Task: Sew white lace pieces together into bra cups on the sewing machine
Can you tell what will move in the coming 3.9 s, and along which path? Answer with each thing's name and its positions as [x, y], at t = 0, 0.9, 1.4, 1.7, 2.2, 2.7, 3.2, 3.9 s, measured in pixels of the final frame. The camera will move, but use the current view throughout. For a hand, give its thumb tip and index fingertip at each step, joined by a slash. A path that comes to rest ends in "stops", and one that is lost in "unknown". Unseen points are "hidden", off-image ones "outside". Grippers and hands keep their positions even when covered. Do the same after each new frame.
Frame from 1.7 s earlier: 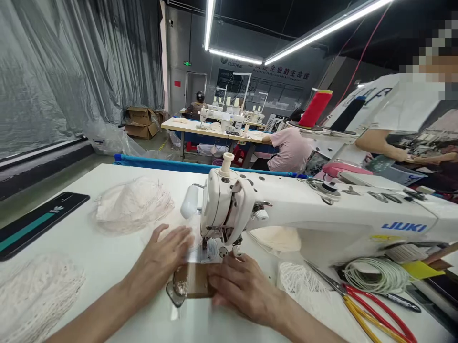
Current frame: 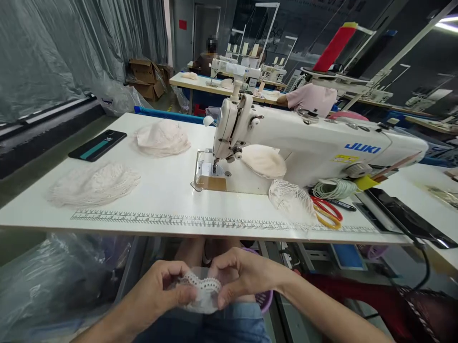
white lace cup piece with sheer mesh: [200, 290] [199, 290] [200, 288] [205, 291] [208, 284] [205, 291] [199, 286] [186, 245]
left hand: [202, 288]/[193, 295] [200, 294]/[198, 292] [201, 291]/[202, 287] [204, 279]/[203, 291] [199, 273]/[193, 286] [206, 283]/[202, 296] [206, 287]/[201, 288] [196, 213]/[192, 225]
right hand: [220, 314]/[215, 298] [206, 304]/[210, 292] [204, 289]/[211, 290] [203, 293]/[210, 291] [221, 299]/[218, 296] [206, 298]/[207, 296] [206, 290]/[217, 289] [195, 229]/[217, 236]

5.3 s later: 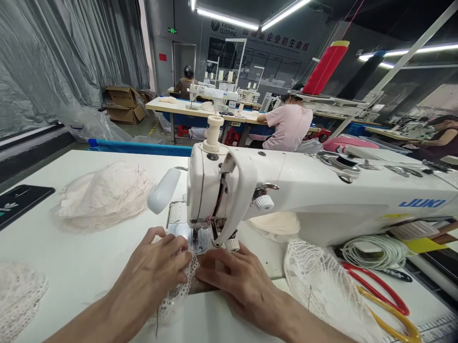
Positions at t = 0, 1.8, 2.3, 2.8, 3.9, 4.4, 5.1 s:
white lace cup piece with sheer mesh: [180, 282] [180, 246] [182, 235] [181, 240] outside outside [206, 281]
right hand: [216, 276]/[196, 274] [212, 276]/[197, 263] [209, 274]/[198, 262] [212, 261]/[206, 261] outside outside/[279, 333] [207, 277]/[214, 267]

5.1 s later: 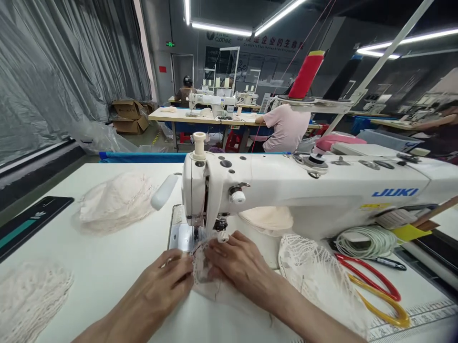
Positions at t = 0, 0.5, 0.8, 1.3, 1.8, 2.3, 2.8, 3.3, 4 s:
white lace cup piece with sheer mesh: [205, 272] [200, 252] [200, 250] [200, 250] [198, 242] [197, 241] [198, 235] [187, 229] outside
left hand: [189, 278]/[199, 283] [188, 256]/[197, 257] [193, 259]/[202, 259] [188, 261]/[199, 262] [194, 263]/[204, 257] [188, 246]/[202, 241] [185, 250]/[199, 245] [183, 248]/[195, 243] outside
right hand: [205, 269]/[212, 261] [208, 248]/[203, 239] [201, 282]/[207, 265] [207, 268]/[211, 275] [197, 301]/[202, 262] [197, 285]/[199, 241] [195, 300]/[203, 262] [194, 276]/[202, 247] outside

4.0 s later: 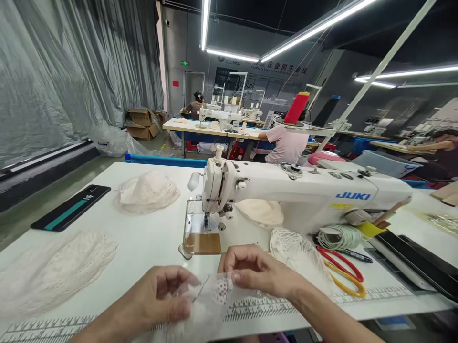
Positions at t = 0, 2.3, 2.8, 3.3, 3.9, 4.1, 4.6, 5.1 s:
white lace cup piece with sheer mesh: [202, 305] hidden hidden outside outside outside outside outside
white lace cup piece: [299, 257] [299, 257] [305, 267] outside outside outside outside outside

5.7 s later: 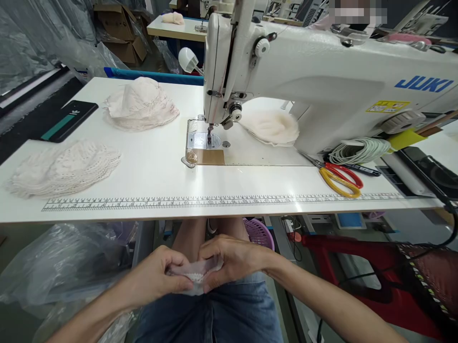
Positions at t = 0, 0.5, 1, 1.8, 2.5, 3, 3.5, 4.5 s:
white lace cup piece with sheer mesh: [193, 274] [184, 276] [184, 282] [185, 285] [166, 277] [169, 277] [164, 279] [172, 276]
white lace cup piece: [195, 281] [191, 281] [188, 290] [186, 292] [165, 289] [167, 289] [162, 292] [169, 296]
left hand: [194, 286]/[185, 290] [181, 290]/[190, 283] [185, 292]/[172, 301] [178, 292]/[167, 303] [147, 286]/[140, 301] unknown
right hand: [203, 294]/[210, 275] [200, 286]/[208, 274] [206, 286]/[205, 281] [206, 294]/[207, 283] [215, 283]/[201, 265] [207, 267]/[202, 262] [200, 266]/[196, 249] [197, 264]/[200, 264]

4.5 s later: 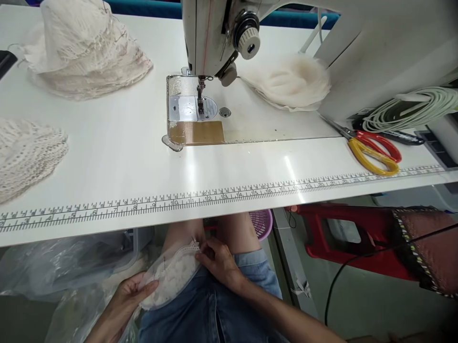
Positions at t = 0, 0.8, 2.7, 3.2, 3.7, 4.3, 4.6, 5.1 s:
white lace cup piece with sheer mesh: [170, 273] [170, 275] [161, 306] [157, 325] [156, 320] [175, 309] [175, 310] [175, 304]
white lace cup piece: [173, 281] [173, 281] [168, 316] [163, 335] [161, 328] [178, 317] [176, 320] [178, 312]
left hand: [160, 278]/[166, 271] [160, 278]/[165, 273] [131, 318]/[126, 332] unknown
right hand: [198, 255]/[200, 255] [194, 250]/[194, 252] [212, 290]/[208, 274] [208, 305]/[205, 291] [214, 302]/[214, 286] [209, 310]/[201, 295] [201, 322]/[196, 301] [196, 323]/[195, 307]

